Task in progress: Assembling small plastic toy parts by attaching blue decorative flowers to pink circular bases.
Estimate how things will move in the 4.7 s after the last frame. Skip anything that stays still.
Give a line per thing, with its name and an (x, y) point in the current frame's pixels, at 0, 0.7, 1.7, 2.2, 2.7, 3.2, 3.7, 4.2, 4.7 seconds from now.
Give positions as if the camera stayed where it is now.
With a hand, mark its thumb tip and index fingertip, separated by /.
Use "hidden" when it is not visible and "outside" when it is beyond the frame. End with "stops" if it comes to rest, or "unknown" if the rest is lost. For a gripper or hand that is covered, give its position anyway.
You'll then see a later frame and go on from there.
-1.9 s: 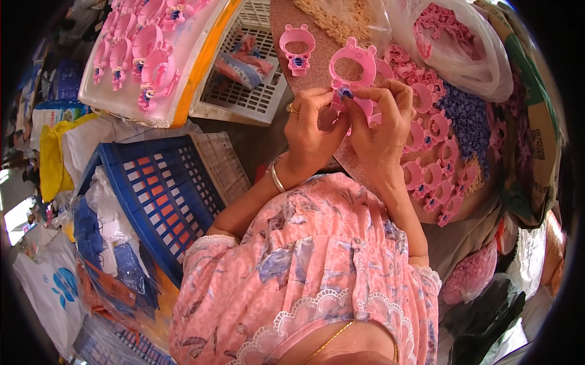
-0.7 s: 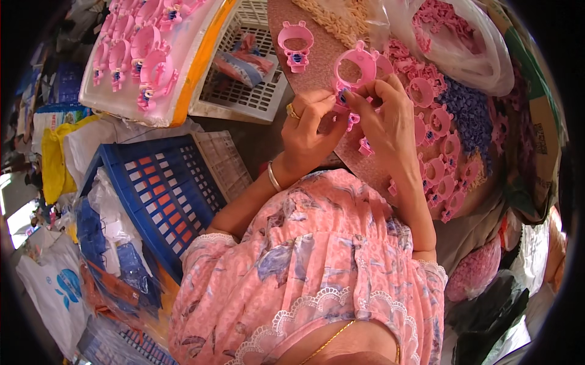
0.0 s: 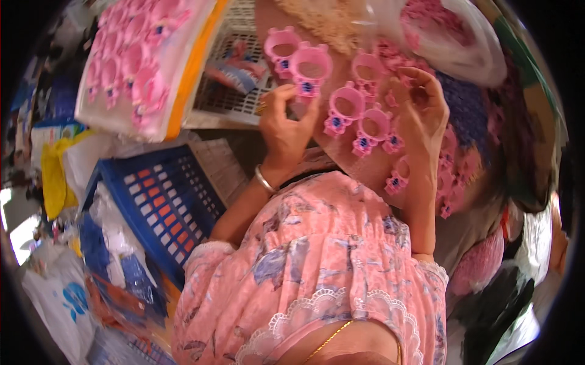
pink bear-shaped toy ring: (367, 71) (367, 71) (367, 71) (373, 66) (372, 75) (374, 82) stops
left hand: (315, 102)/(297, 93) (307, 97)/(290, 81) (335, 104)/(329, 92) (338, 97)/(331, 86) (341, 70)/(354, 56) (350, 82)/(359, 68) (349, 86)/(358, 69) (345, 89)/(355, 69) (351, 92)/(356, 68)
right hand: (395, 81)/(401, 70) (425, 86)/(429, 86) (380, 88)/(380, 78) (386, 60)/(396, 63) (390, 91)/(399, 81) (379, 126)/(372, 109) (377, 118)/(401, 92) (376, 121)/(378, 111) (377, 118)/(386, 113)

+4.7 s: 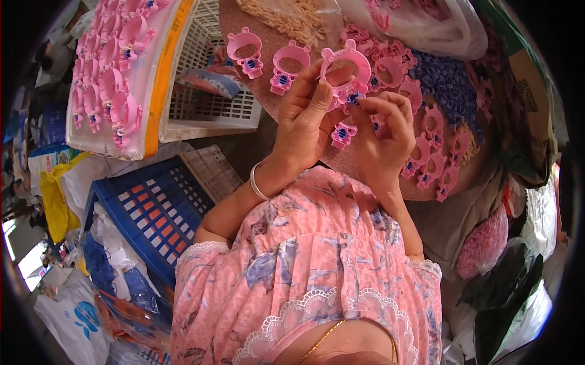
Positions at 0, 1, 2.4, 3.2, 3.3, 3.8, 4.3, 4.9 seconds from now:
pink bear-shaped toy ring: (245, 50) (245, 50) (245, 50) (254, 45) (254, 45) (247, 43) (264, 49) (278, 62)
left hand: (321, 84)/(326, 58) (317, 74)/(329, 63) (269, 70)/(233, 55) (277, 74)/(240, 52) (278, 75)/(241, 52) (268, 75)/(225, 55) (286, 85)/(239, 53) (288, 88)/(244, 52)
right hand: (354, 107)/(362, 101) (348, 96)/(358, 76) (329, 39)/(326, 32) (276, 57)/(258, 49) (274, 58)/(259, 49) (272, 46)/(257, 35) (296, 69)/(262, 50) (293, 60)/(266, 40)

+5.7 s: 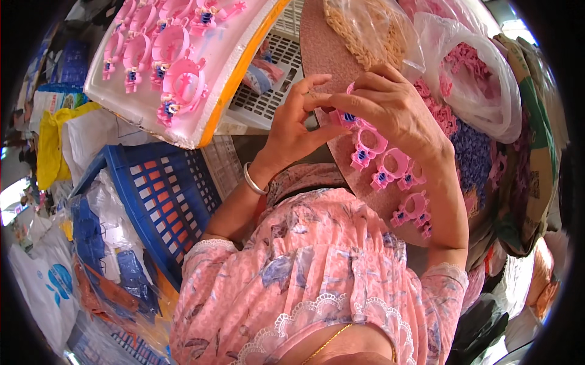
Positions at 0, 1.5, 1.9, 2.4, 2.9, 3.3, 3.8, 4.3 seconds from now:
pink bear-shaped toy ring: (352, 107) (337, 56) stops
pink bear-shaped toy ring: (356, 105) (356, 105) (356, 105) (356, 105) (358, 95) (362, 92) (363, 91) (349, 98)
left hand: (344, 132)/(323, 78) (336, 91)/(313, 63) (357, 134)/(345, 103) (352, 118)/(345, 90) (352, 115)/(338, 87) (350, 118)/(337, 89) (357, 119)/(329, 84) (341, 121)/(327, 95)
right hand: (355, 108)/(338, 93) (383, 71)/(375, 65) (391, 70)/(391, 68) (401, 60)/(403, 57) (364, 102)/(361, 92) (359, 102)/(360, 98) (379, 104)/(377, 93) (394, 97)/(397, 87)

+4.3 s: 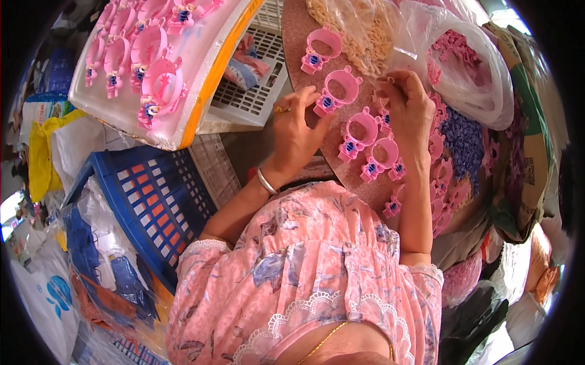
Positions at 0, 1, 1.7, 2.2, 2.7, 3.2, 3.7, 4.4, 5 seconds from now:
pink bear-shaped toy ring: (339, 89) (354, 92) (359, 94) (362, 96) (355, 105) (346, 82) stops
left hand: (331, 114)/(315, 87) (343, 123)/(330, 94) (344, 124)/(328, 94) (350, 128)/(333, 95) (350, 133)/(338, 104) (338, 112)/(320, 81) (363, 170)/(349, 132) (350, 146)/(346, 123) (350, 153)/(348, 130)
right hand: (385, 88)/(388, 77) (355, 104)/(361, 99) (371, 101)/(379, 108) (362, 103)/(371, 109) (359, 114)/(354, 103) (390, 101)/(391, 94) (381, 90)/(384, 86) (362, 134)/(361, 127) (368, 141)/(360, 130)

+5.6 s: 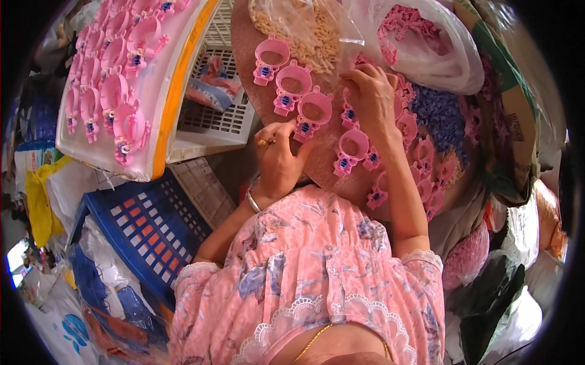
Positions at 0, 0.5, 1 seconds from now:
left hand: (311, 141)/(295, 122) (334, 166)/(327, 143) (332, 157)/(325, 137)
right hand: (345, 81)/(344, 74) (331, 61)/(335, 58) (345, 125)/(340, 119)

